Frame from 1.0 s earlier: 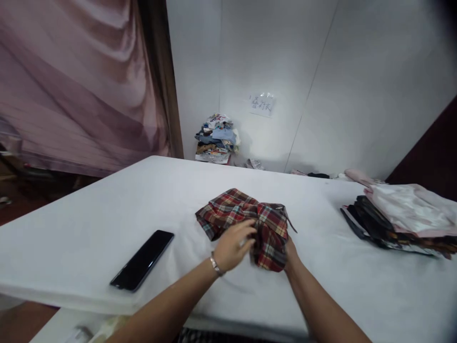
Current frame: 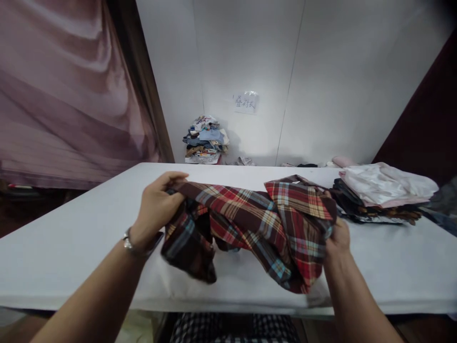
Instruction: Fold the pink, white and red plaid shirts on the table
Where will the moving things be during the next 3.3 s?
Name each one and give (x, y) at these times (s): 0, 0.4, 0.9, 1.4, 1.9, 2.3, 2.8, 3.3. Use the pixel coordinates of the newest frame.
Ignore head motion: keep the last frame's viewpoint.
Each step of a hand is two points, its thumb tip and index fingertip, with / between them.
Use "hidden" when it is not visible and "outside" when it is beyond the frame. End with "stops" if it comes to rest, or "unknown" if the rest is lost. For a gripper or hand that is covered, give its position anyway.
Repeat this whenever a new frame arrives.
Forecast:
red and brown plaid shirt: (250, 221) (240, 218) (240, 220) (237, 218) (236, 228) (237, 230) (237, 232) (250, 214)
left hand: (188, 185)/(188, 174) (202, 185)/(203, 181) (220, 222)/(218, 221) (223, 226)/(223, 231) (221, 271)/(223, 259) (226, 261)/(228, 262) (225, 252)/(224, 261) (220, 233)/(218, 244)
right hand: (325, 205)/(328, 193) (311, 207)/(316, 202) (285, 211)/(279, 205) (289, 209)/(283, 204) (312, 210)/(306, 209) (290, 237)/(284, 239) (284, 198)/(283, 193) (308, 164)/(311, 165)

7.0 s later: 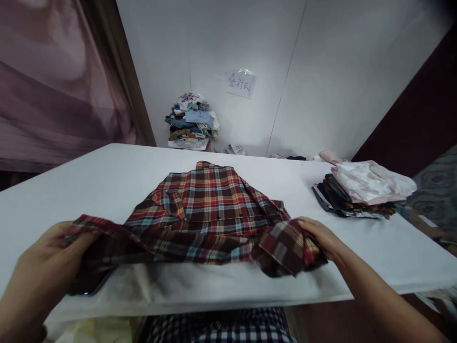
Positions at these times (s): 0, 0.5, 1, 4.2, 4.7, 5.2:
red and brown plaid shirt: (208, 217) (209, 222) (238, 200) (230, 212) (233, 212) (234, 209)
right hand: (295, 226)/(289, 226) (282, 217)/(284, 218) (321, 164)/(324, 160) (320, 204)/(319, 207) (315, 202)/(315, 205) (312, 204)/(309, 202)

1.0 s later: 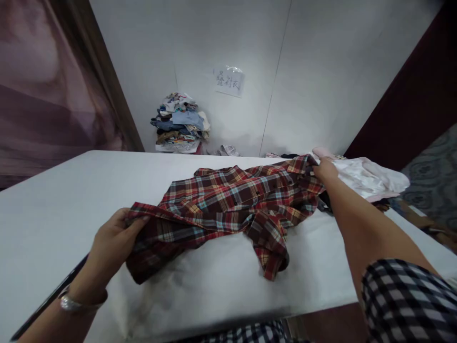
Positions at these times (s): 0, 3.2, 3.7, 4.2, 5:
red and brown plaid shirt: (228, 208) (223, 218) (225, 219) (227, 215) (245, 215)
right hand: (314, 163)/(317, 158) (315, 204)/(314, 207) (310, 202)/(311, 205) (307, 204)/(304, 203) (296, 213)/(299, 207)

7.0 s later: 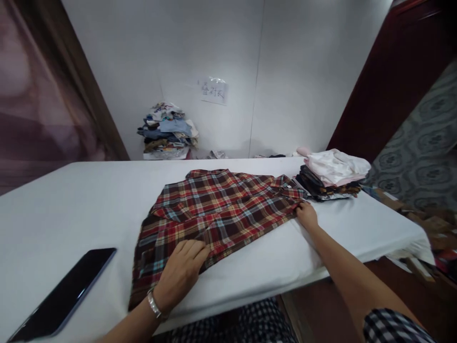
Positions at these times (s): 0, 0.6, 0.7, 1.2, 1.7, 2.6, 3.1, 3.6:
red and brown plaid shirt: (213, 215) (213, 214) (213, 215) (218, 222) (223, 217) (221, 210) (214, 216) (214, 217)
left hand: (201, 253)/(211, 252) (193, 250)/(205, 246) (193, 257)/(202, 253) (232, 202)/(232, 204) (200, 180)/(197, 183) (230, 166)/(237, 169) (199, 196)/(208, 187) (184, 194)/(186, 197)
right hand: (298, 206)/(295, 208) (299, 208)/(295, 207) (300, 208)/(296, 208) (255, 206)/(255, 197) (252, 213)/(252, 203) (256, 198)/(257, 189) (237, 193)/(235, 194) (242, 165)/(241, 170)

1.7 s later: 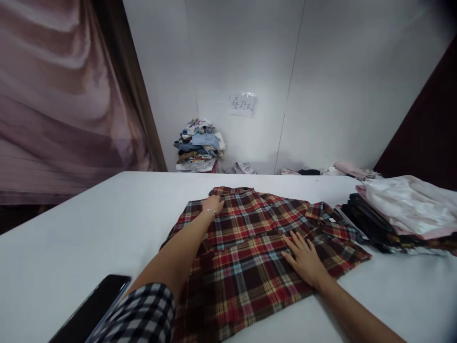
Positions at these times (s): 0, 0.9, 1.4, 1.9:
red and brown plaid shirt: (246, 250) (246, 249) (236, 253) (236, 254)
left hand: (223, 200)/(220, 202) (260, 195)/(268, 200) (221, 222)/(231, 212) (207, 216)/(208, 217)
right hand: (283, 252)/(282, 237) (290, 237)/(290, 221) (266, 230)/(263, 228) (275, 195)/(273, 200)

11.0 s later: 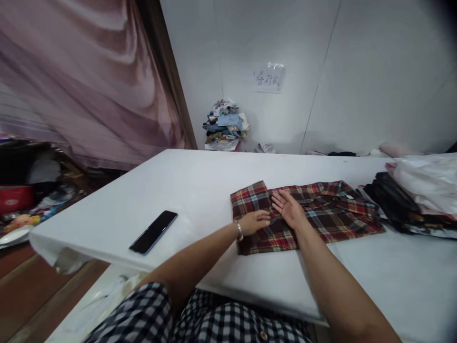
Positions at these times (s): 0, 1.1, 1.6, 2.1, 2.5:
red and brown plaid shirt: (307, 214) (294, 215) (259, 220) (284, 216) (286, 218)
right hand: (282, 192)/(276, 192) (246, 220)/(250, 206) (223, 209)/(230, 194) (259, 196)/(245, 196) (299, 209)/(294, 204)

